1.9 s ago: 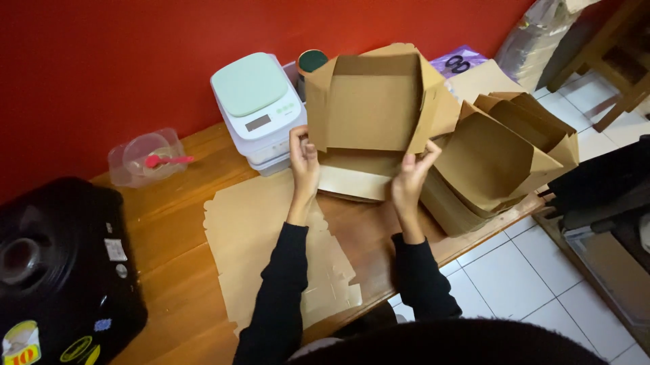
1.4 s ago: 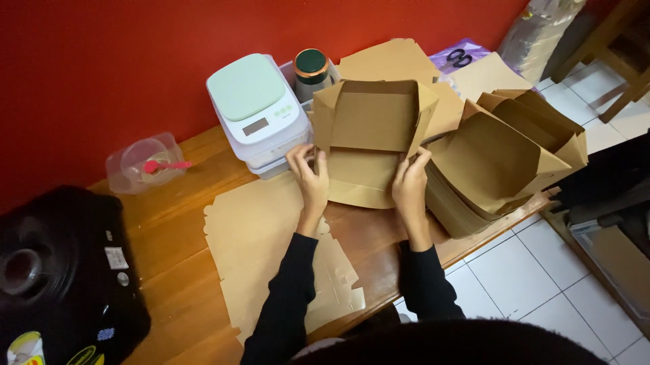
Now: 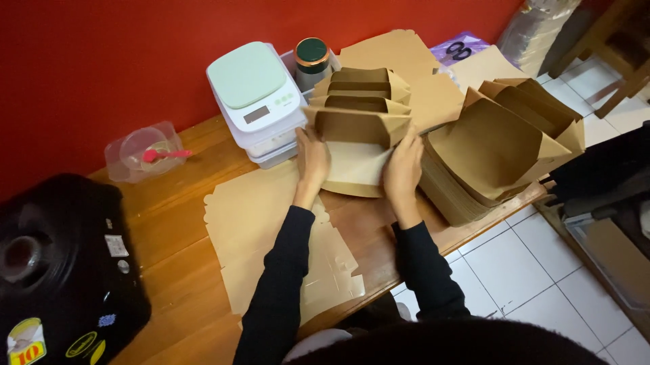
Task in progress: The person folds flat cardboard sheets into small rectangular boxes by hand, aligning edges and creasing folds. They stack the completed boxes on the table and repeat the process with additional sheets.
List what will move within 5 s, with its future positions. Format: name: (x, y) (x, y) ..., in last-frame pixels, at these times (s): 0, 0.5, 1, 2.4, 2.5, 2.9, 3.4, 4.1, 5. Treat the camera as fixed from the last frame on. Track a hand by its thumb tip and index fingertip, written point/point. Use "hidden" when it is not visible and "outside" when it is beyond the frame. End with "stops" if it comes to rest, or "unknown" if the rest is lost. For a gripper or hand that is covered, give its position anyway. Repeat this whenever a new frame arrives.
left hand: (321, 150)/(307, 128) (318, 140)/(313, 144) (316, 141)/(316, 146) (322, 149)/(313, 132) (327, 148)/(314, 129) (329, 160)/(312, 149) (298, 310)/(282, 286) (304, 323)/(284, 301) (299, 316)/(286, 289)
right hand: (400, 154)/(416, 125) (400, 149)/(408, 141) (393, 147)/(404, 144) (397, 166)/(411, 133) (390, 166)/(412, 135) (359, 188)/(389, 165) (327, 312)/(313, 282) (325, 314)/(318, 300) (313, 305)/(305, 285)

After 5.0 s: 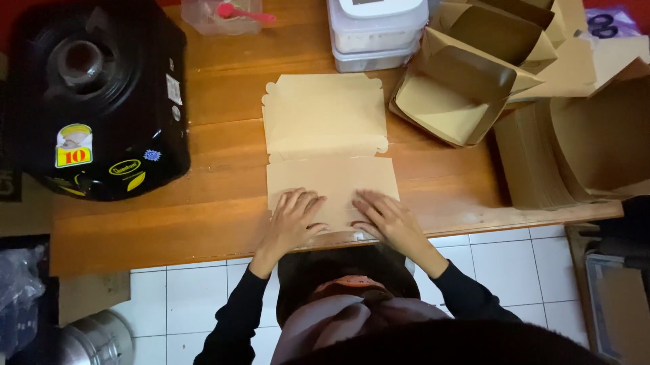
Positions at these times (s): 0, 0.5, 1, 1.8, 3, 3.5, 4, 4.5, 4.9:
die-cut cardboard box sheet: (328, 157) (330, 158) (328, 151) (332, 164) (332, 172) (330, 158) (330, 148) (311, 200) (303, 187)
left hand: (328, 228)/(326, 199) (327, 236)/(324, 203) (318, 207)/(327, 198) (325, 242)/(321, 229) (291, 227)/(300, 219) (294, 205)/(276, 189) (289, 175)/(270, 164) (357, 295)/(351, 252) (321, 264)/(327, 240)
right hand: (353, 223)/(353, 201) (351, 228)/(349, 206) (364, 225)/(361, 205) (361, 232)/(367, 227) (393, 261)/(392, 187) (377, 199)/(390, 192) (368, 173)/(410, 139) (341, 235)/(365, 206) (337, 245)/(366, 202)

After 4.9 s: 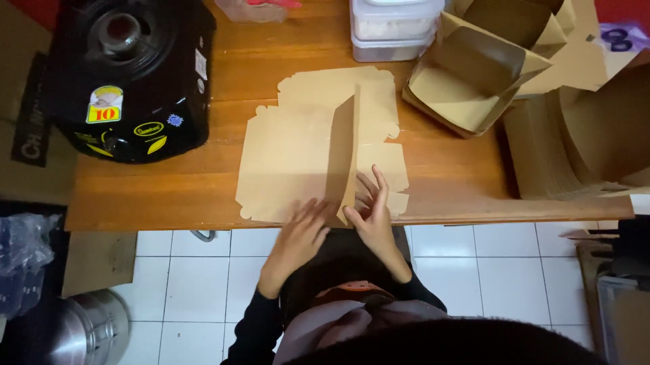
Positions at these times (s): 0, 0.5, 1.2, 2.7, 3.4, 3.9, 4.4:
die-cut cardboard box sheet: (315, 162) (342, 159) (347, 151) (348, 168) (346, 151) (322, 149) (331, 161)
left hand: (327, 230)/(334, 206) (278, 225)/(304, 197) (335, 228)/(338, 205) (302, 228)/(315, 212) (311, 164)/(302, 179) (289, 189)/(284, 187) (368, 200)/(370, 188)
right hand: (345, 206)/(375, 167) (411, 144)/(408, 122) (377, 220)/(377, 212) (402, 210)/(403, 206) (392, 173)/(408, 168) (392, 175)/(439, 151) (398, 205)/(391, 194)

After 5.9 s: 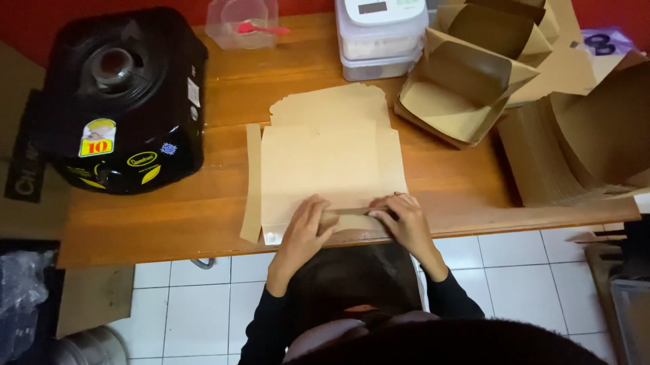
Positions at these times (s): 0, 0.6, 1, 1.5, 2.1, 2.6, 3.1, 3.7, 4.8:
die-cut cardboard box sheet: (324, 176) (331, 174) (341, 173) (344, 172) (339, 178) (286, 206) (281, 179) (304, 176) (320, 174)
left hand: (335, 231)/(331, 204) (329, 249)/(317, 212) (324, 230)/(321, 221) (319, 260)/(307, 216) (285, 218)/(268, 206) (247, 233)/(197, 207) (314, 221)/(331, 216) (346, 211)/(349, 210) (330, 228)/(323, 215)
right hand: (368, 215)/(372, 210) (384, 206)/(385, 204) (391, 211)/(392, 204) (339, 226)/(333, 216) (331, 232)/(332, 216) (330, 237)/(324, 246) (387, 222)/(381, 207) (384, 206)/(391, 204) (379, 210)/(386, 192)

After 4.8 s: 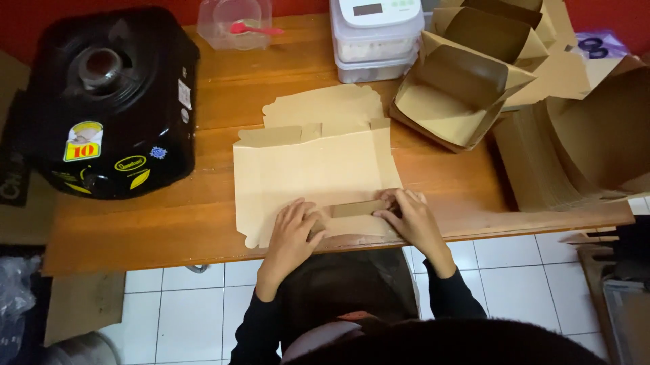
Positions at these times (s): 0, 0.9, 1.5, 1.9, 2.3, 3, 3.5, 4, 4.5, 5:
die-cut cardboard box sheet: (315, 179) (335, 180) (339, 180) (339, 180) (340, 180) (305, 169) (311, 157) (311, 158) (307, 152) (302, 162)
left hand: (326, 234)/(318, 220) (313, 241)/(311, 230) (294, 262)/(291, 218) (281, 241)/(279, 239) (277, 217)/(272, 210) (263, 253)/(272, 249) (303, 240)/(305, 235) (298, 233)/(296, 232) (291, 222)/(291, 225) (329, 259)/(321, 250)
right hand: (376, 215)/(382, 198) (354, 219)/(357, 212) (320, 224)/(320, 203) (317, 225)/(317, 205) (317, 228)/(315, 202) (315, 210)/(308, 208) (320, 221)/(328, 220) (322, 223)/(330, 227) (325, 207)/(324, 203) (324, 213)/(332, 210)

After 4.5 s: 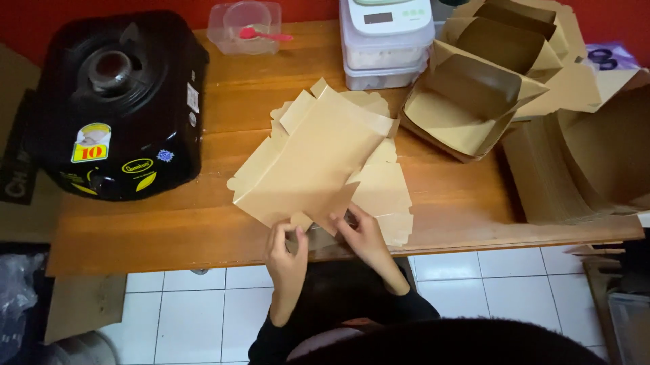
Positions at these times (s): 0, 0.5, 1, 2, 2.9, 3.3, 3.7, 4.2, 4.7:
die-cut cardboard box sheet: (315, 159) (310, 170) (326, 100) (277, 134) (282, 120) (276, 119) (278, 129) (284, 130) (305, 124)
left hand: (298, 229)/(297, 233) (336, 268)/(327, 259) (332, 203)/(328, 192) (336, 193)/(327, 175) (340, 184)/(335, 173) (341, 188)/(338, 180) (340, 191)/(335, 178) (346, 196)/(343, 182) (344, 205)/(347, 193)
right hand: (332, 215)/(331, 211) (330, 221)/(338, 218) (337, 245)/(338, 225) (358, 192)/(370, 198) (366, 188)/(379, 194) (363, 185)/(376, 191) (357, 192)/(369, 196) (356, 201)/(367, 198) (354, 199)/(383, 174)

